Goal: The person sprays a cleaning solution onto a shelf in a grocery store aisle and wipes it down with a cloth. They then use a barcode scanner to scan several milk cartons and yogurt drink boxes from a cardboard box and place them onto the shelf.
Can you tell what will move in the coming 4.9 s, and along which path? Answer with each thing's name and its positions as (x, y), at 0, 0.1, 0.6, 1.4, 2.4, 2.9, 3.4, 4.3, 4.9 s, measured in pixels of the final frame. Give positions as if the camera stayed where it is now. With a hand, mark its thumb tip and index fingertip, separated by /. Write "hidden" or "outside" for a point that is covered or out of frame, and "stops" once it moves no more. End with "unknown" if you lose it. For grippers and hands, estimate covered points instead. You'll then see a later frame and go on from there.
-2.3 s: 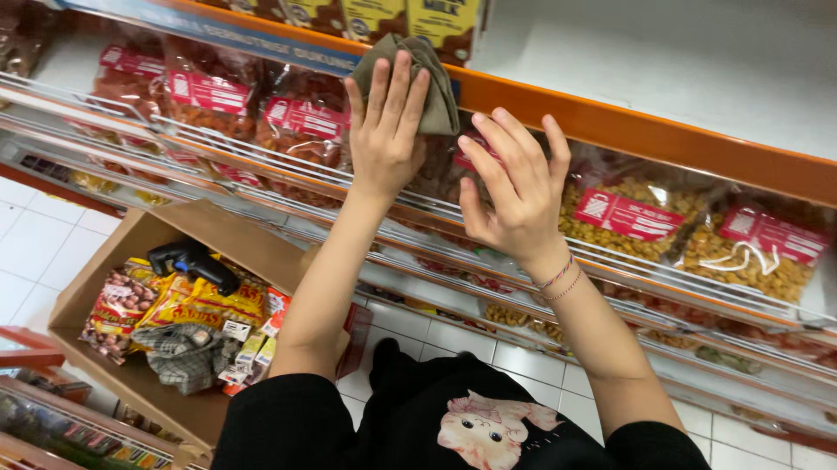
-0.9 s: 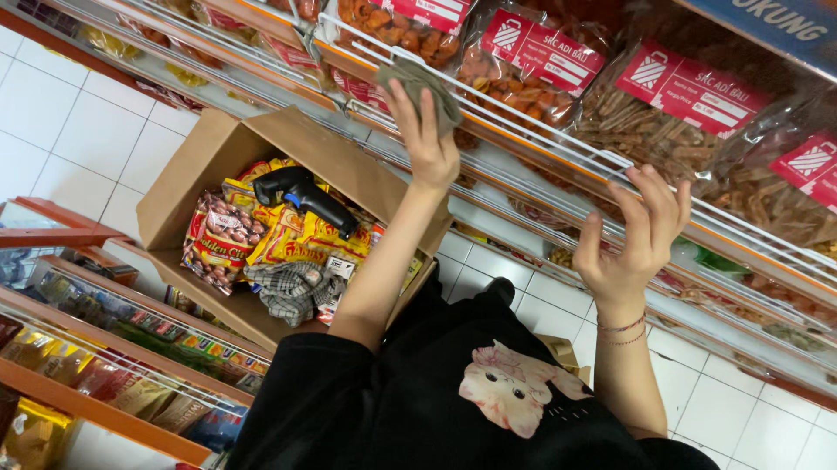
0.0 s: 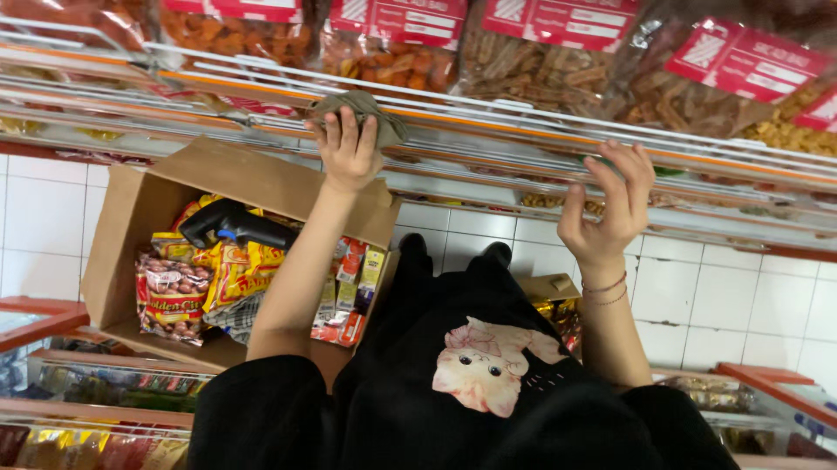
olive green cloth: (358, 116) (419, 131) (710, 170) outside outside outside (759, 244) (259, 134) (248, 88)
left hand: (367, 130)/(379, 110) (414, 138)/(429, 122) (658, 176)/(702, 157) outside (751, 234)/(792, 219) outside (682, 227)/(724, 214) (295, 118)/(235, 114) (312, 88)/(242, 62)
right hand: (581, 182)/(586, 163) (593, 184)/(601, 164) (761, 220)/(792, 201) outside outside outside (805, 278)/(826, 269) (446, 218)/(438, 209) (371, 175)/(355, 162)

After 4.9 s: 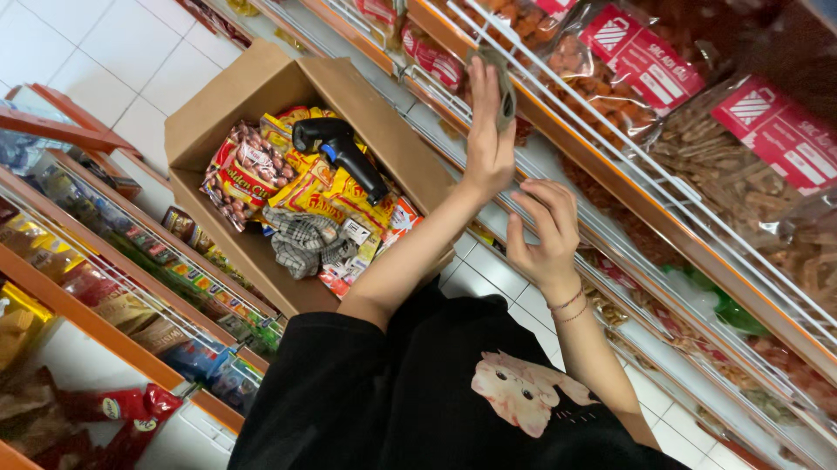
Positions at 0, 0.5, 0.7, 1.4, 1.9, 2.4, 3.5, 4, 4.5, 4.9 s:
olive green cloth: (496, 86) (447, 150) (429, 175) (483, 298) (483, 298) hidden hidden hidden hidden hidden
grey checkered cloth: (309, 243) (309, 243) (309, 243) (401, 261) (467, 331) (436, 255) (591, 284) outside hidden hidden
left hand: (508, 109)/(483, 55) (436, 59)/(436, 68) (408, 162)/(401, 139) (408, 257)/(376, 247) (425, 327)/(447, 277) (276, 180)/(273, 173) (561, 279)/(571, 247) (667, 381)/(732, 281) unknown
right hand: (515, 213)/(517, 196) (518, 217)/(514, 201) (509, 229)/(505, 213) (488, 256)/(480, 245) (495, 253)/(479, 219) (505, 263)/(496, 255) (612, 230)/(559, 207) (694, 301)/(782, 254) outside unknown

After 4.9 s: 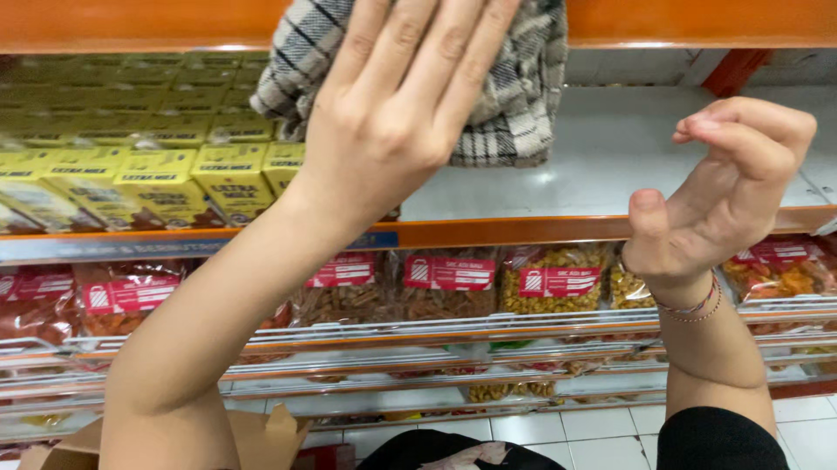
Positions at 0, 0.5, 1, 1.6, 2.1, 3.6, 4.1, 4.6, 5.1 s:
grey checkered cloth: (432, 78) (805, 59) outside outside outside (38, 33) outside outside outside
left hand: (440, 73)/outside (800, 79)/outside outside outside outside (18, 46)/outside outside outside (34, 237)/outside
right hand: (645, 184)/(711, 124) outside outside outside outside (229, 77)/outside (86, 86)/outside (63, 95)/outside (220, 207)/(195, 135)

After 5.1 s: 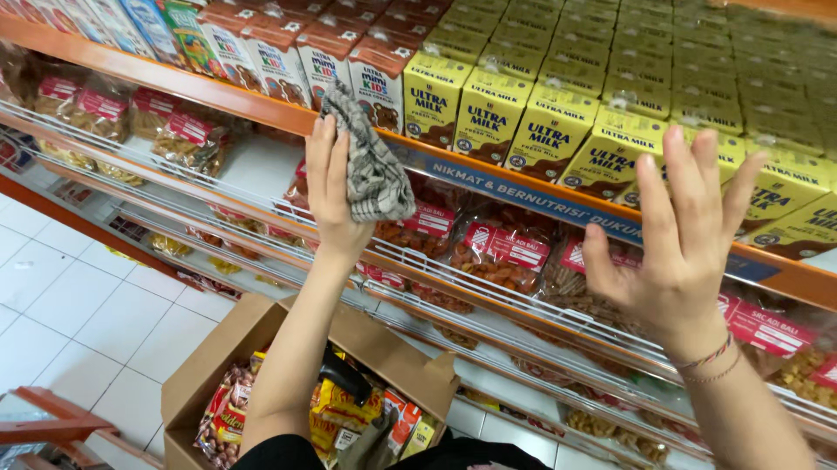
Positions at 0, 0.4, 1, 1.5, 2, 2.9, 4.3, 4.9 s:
grey checkered cloth: (368, 159) (434, 181) (660, 268) outside outside outside outside outside
left hand: (389, 168)/(342, 122) (437, 192)/(433, 157) (673, 289)/(724, 279) outside outside outside outside outside
right hand: (596, 223)/(641, 153) (588, 269)/(603, 247) (808, 334)/outside outside outside outside outside outside

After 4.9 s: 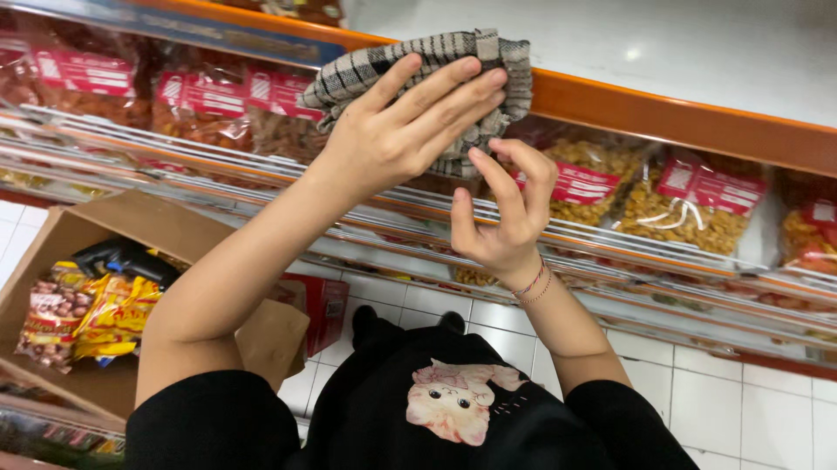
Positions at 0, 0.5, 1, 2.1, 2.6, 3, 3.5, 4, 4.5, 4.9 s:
grey checkered cloth: (425, 98) (120, 46) (1, 49) (204, 151) (129, 140) (209, 160) (206, 150) (370, 180) (575, 241) (688, 265)
left hand: (450, 115)/(483, 86) (126, 48)/(120, 0) (2, 55)/outside (227, 161)/(218, 136) (148, 141)/(145, 125) (227, 163)/(230, 147) (222, 143)/(214, 135) (383, 184)/(394, 171) (585, 247)/(615, 236) (695, 269)/(743, 260)
right hand: (462, 189)/(475, 155) (205, 148)/(179, 112) (148, 116)/(123, 84) (250, 165)/(231, 143) (247, 168)/(226, 153) (253, 166)/(236, 155) (250, 166)/(239, 147) (406, 200)/(405, 186) (601, 281)/(613, 274) (679, 323)/(700, 314)

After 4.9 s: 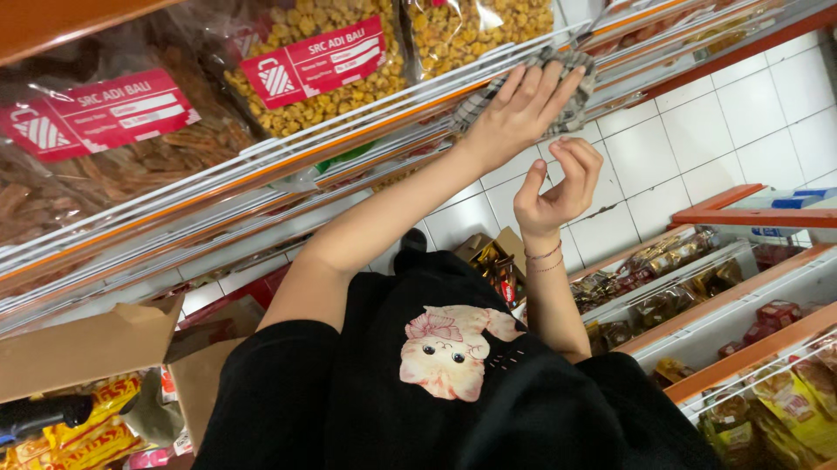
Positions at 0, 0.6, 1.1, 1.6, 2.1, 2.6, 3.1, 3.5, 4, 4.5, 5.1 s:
grey checkered cloth: (534, 94) (375, 134) (503, 85) (319, 134) (84, 194) outside outside outside (26, 213) (74, 205) (29, 287)
black barcode scanner: (37, 414) (37, 414) (37, 414) (37, 414) (37, 414) (37, 414) (37, 414) (37, 414) (68, 250) (101, 233) (132, 357)
left hand: (543, 94)/(578, 63) (402, 138)/(424, 104) (524, 110)/(548, 67) (344, 142)/(361, 106) (108, 190)/(104, 159) outside outside outside (23, 260)/outside (94, 238)/outside (79, 404)/(44, 392)
right hand: (544, 161)/(555, 146) (550, 142)/(569, 127) (541, 143)/(560, 129) (394, 154)/(395, 142) (173, 211)/(148, 218) outside outside outside (32, 217)/outside (81, 211)/(49, 185) (37, 287)/outside

